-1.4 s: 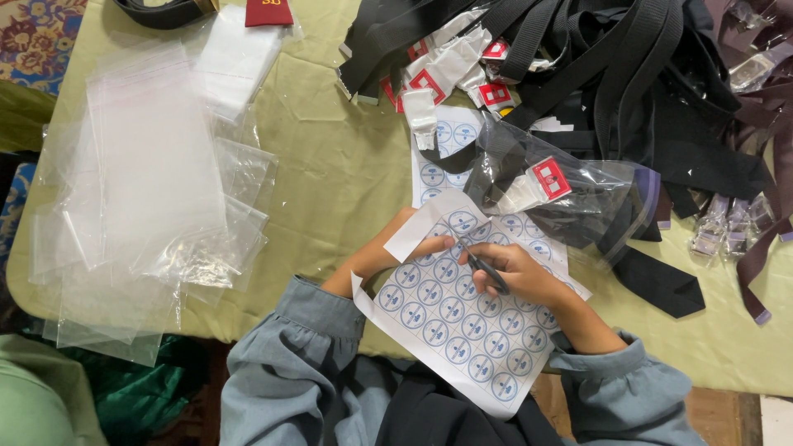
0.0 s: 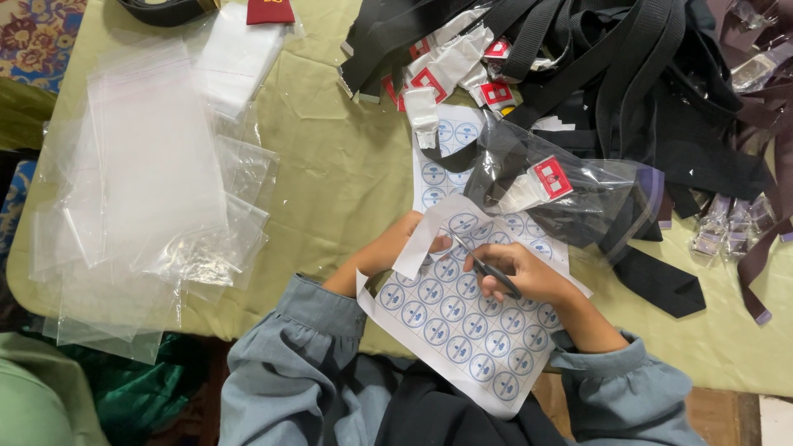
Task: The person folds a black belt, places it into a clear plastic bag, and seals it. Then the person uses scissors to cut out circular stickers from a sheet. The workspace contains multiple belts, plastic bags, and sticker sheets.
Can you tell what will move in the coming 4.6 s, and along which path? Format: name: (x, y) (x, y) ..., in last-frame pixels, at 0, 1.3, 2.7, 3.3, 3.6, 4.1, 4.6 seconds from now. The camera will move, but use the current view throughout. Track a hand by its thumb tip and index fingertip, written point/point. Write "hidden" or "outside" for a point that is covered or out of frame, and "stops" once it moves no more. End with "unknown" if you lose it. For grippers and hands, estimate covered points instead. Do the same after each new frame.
left hand: (455, 243)/(429, 253) (459, 263)/(443, 271) (466, 259)/(436, 270) (466, 256)/(437, 270) (467, 256)/(438, 268) (453, 236)/(432, 251) (453, 240)/(450, 250)
right hand: (480, 284)/(466, 272) (475, 289)/(461, 266) (481, 272)/(452, 271) (472, 274)/(452, 272) (472, 272)/(452, 272) (474, 268)/(454, 264) (489, 273)/(466, 260)

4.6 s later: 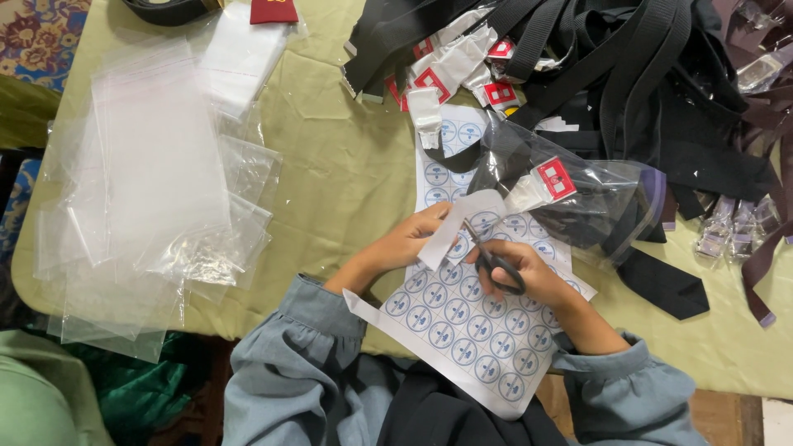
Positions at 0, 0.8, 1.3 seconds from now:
black-handled scissors: (488, 259) (547, 225) (518, 227)
white sheet of round blue stickers: (470, 311) (430, 243) (348, 150)
left hand: (456, 240)/(452, 251) (386, 169)/(382, 192) (267, 143)/(267, 132)
right hand: (492, 274)/(468, 260) (529, 235)/(536, 203) (499, 232)/(512, 202)

